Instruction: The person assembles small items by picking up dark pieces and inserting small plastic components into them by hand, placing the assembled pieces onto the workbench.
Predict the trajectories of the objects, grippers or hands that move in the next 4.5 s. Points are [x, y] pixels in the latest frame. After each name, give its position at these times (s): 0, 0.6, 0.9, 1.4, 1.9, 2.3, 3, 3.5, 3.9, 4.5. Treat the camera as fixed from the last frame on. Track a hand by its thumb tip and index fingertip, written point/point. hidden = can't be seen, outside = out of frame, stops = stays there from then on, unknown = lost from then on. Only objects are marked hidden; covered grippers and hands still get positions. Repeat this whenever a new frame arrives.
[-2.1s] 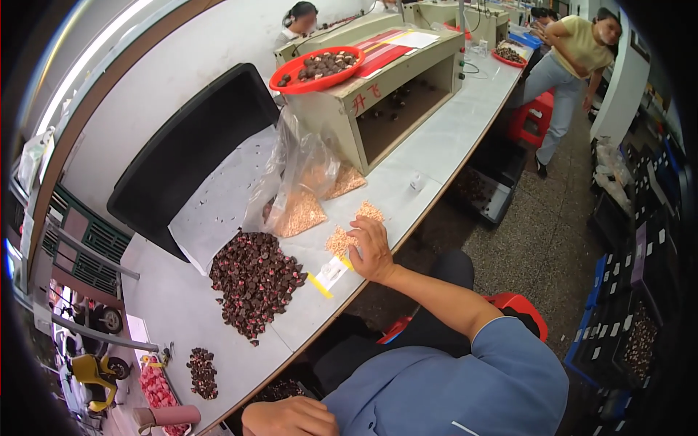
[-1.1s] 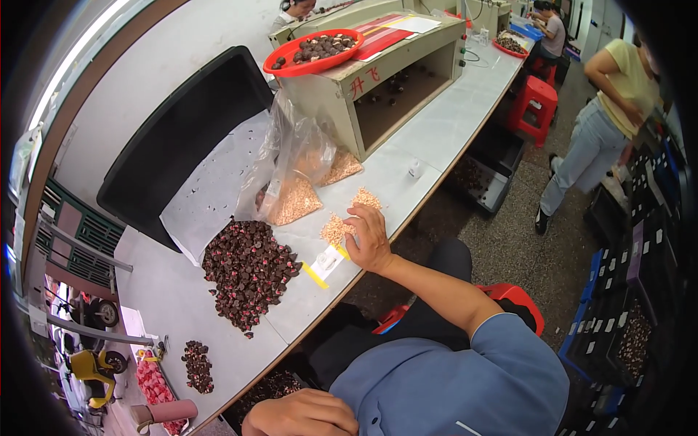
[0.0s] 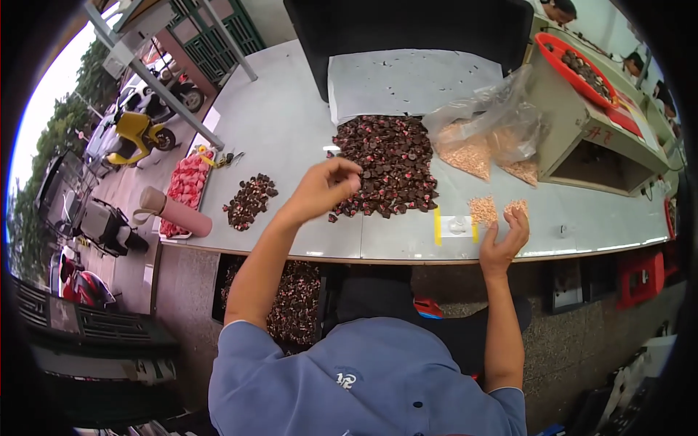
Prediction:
dark brown toy piece: hidden hidden hidden [322, 162] [327, 156] [325, 154] [411, 241] [428, 253] stops
left hand: [357, 186]/[356, 174] [335, 153]/[335, 144] [337, 153]/[336, 147] [311, 156]/[315, 150] [329, 163]/[325, 157] [324, 160]/[326, 153] [409, 249]/[415, 241] [426, 256]/[433, 252] [428, 251]/[434, 247] [426, 249]/[432, 246]
right hand: [498, 224]/[508, 214] [502, 223]/[512, 213] [504, 224]/[513, 213] [504, 224]/[512, 213] [506, 223]/[514, 213] [509, 222]/[518, 212] [513, 225]/[524, 216] [492, 241]/[495, 239] [485, 233]/[488, 231] [481, 229]/[484, 229]

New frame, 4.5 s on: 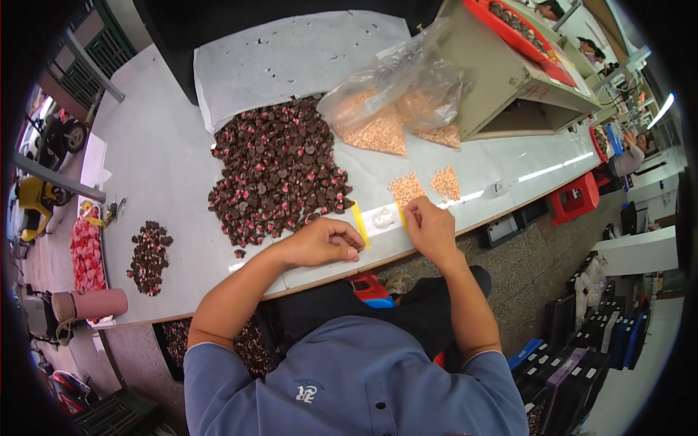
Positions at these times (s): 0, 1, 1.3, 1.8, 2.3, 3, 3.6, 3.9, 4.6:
dark brown toy piece: [359, 250] [349, 260] [361, 252] [360, 264] [363, 264] [366, 246] [365, 237] stops
tiny peach plastic component: [408, 208] hidden hidden [362, 259] [365, 258] [396, 215] [377, 235] [367, 235] hidden
left hand: [355, 253]/[360, 246] [348, 254]/[351, 254] [358, 248]/[357, 247] [357, 258]/[358, 257] [361, 258]/[362, 258] [364, 247]/[370, 241] [359, 237]/[368, 231] stops
right hand: [410, 211]/[413, 210] [361, 258]/[362, 251] [375, 251]/[375, 241] [368, 258]/[371, 255] [368, 258]/[372, 255] [405, 216]/[407, 216] [387, 234]/[387, 232] [373, 238]/[376, 235] [442, 194]/[439, 192]

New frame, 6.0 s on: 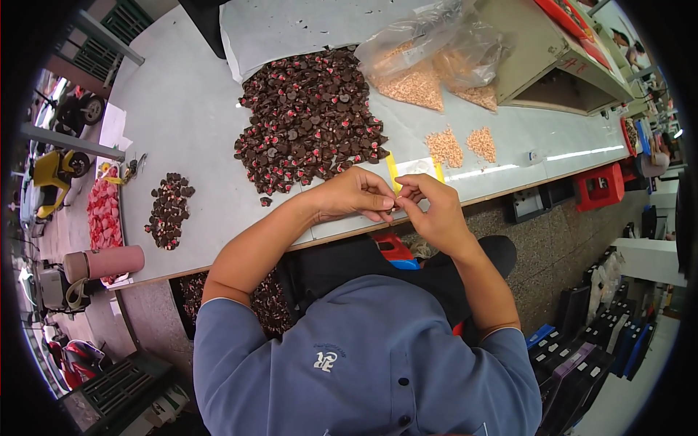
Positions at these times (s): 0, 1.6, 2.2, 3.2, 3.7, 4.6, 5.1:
dark brown toy piece: [394, 206] [393, 206] [392, 200] [390, 209] [389, 196] [192, 190] [192, 190]
tiny peach plastic component: [396, 199] [428, 171] [418, 180] [394, 203] hidden hidden hidden
left hand: [392, 202]/[394, 203] [394, 206]/[398, 203] [392, 198]/[400, 195] [389, 204]/[395, 204] [379, 192]/[391, 187] [260, 189]/[243, 187] [271, 206]/[265, 203]
right hand: [402, 200]/[399, 181] [438, 173]/[438, 170] [427, 182]/[429, 179] [400, 196]/[406, 189] [453, 164]/[455, 162] [464, 159]/[467, 157] [466, 158]/[468, 156]

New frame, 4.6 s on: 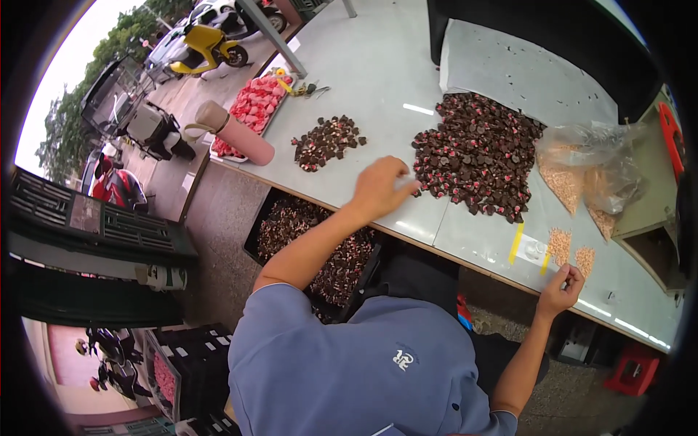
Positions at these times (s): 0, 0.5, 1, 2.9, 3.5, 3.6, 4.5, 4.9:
dark brown toy piece: [416, 192] [407, 196] [436, 200] [499, 258] stops
tiny peach plastic component: hidden hidden hidden [541, 270] [500, 261] stops
left hand: [413, 181]/[401, 170] [412, 199]/[408, 195] [434, 196]/[438, 194] [495, 258]/[498, 257] stops
right hand: [565, 267]/[567, 266] [567, 267]/[568, 266] [569, 277]/[571, 275] [542, 274]/[544, 275] [502, 265]/[507, 262] stops

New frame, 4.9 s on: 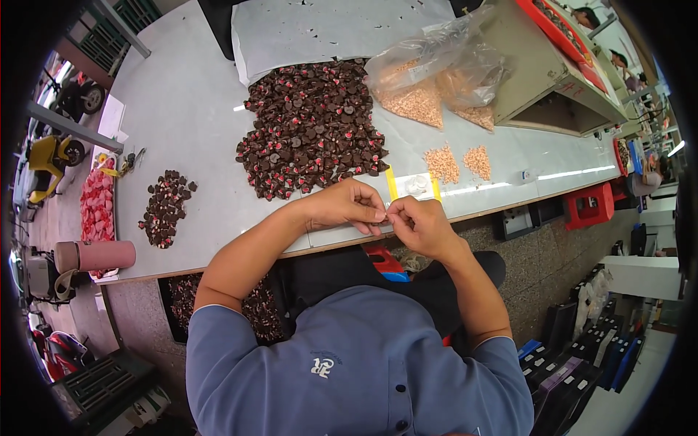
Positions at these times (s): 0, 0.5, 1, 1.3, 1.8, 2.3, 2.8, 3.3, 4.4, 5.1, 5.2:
dark brown toy piece: [384, 220] [383, 210] [385, 206] [387, 205] [384, 205] [383, 207] [377, 209] [370, 219] stops
tiny peach plastic component: [387, 215] [428, 184] [423, 187] [394, 203] [388, 203] hidden hidden hidden hidden hidden hidden
tiny peach plastic component: hidden hidden hidden hidden hidden hidden hidden [416, 189] [376, 213] [383, 214] [399, 200]
left hand: [384, 215]/[383, 217] [383, 211]/[387, 206] [384, 206]/[389, 200] [382, 205]/[387, 200] [382, 206]/[386, 199] [380, 209]/[385, 202] [372, 210]/[378, 201] [367, 221]/[368, 216] [370, 217]/[371, 218] stops
right hand: [392, 216]/[394, 212] [435, 186]/[437, 183] [432, 187]/[432, 185] [403, 204]/[403, 201] [394, 206]/[396, 201] [470, 175]/[466, 176] [481, 186]/[484, 183] [419, 196]/[422, 191] [380, 222]/[382, 214] [389, 216]/[392, 209] [404, 206]/[408, 200]

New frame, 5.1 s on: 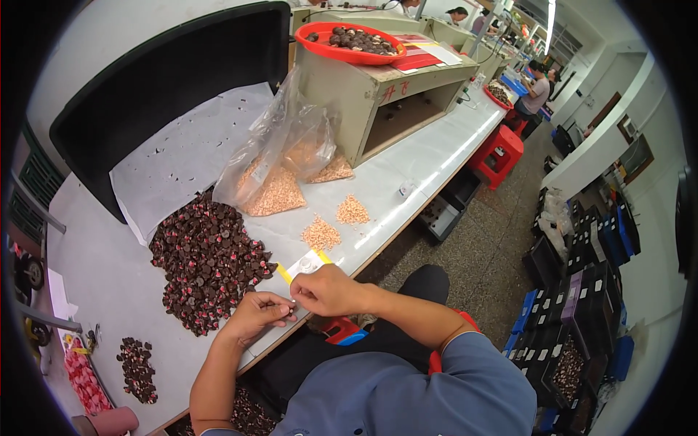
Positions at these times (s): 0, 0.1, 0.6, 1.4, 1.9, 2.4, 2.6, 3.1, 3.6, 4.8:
dark brown toy piece: [291, 311] [293, 308] [298, 298] [297, 293] [294, 297] [292, 302] [290, 297] [201, 270] hidden hidden
tiny peach plastic component: [293, 301] [300, 283] [312, 258] [296, 291] [291, 294] [291, 298] hidden hidden hidden hidden
left hand: [287, 307]/[291, 306] [290, 306]/[292, 305] [294, 300]/[299, 292] [291, 295]/[297, 287] [291, 297]/[297, 289] [288, 304]/[295, 296] [285, 298]/[291, 291] [206, 277]/[197, 263] [140, 330]/[129, 322] [232, 299]/[236, 288]
right hand: [300, 300]/[299, 293] [307, 285]/[306, 279] [319, 258]/[318, 256] [302, 287]/[301, 284] [298, 292]/[298, 289] [293, 293]/[296, 284] [313, 259]/[317, 255] [371, 214]/[374, 207] [361, 214]/[363, 209] [345, 237]/[351, 236]

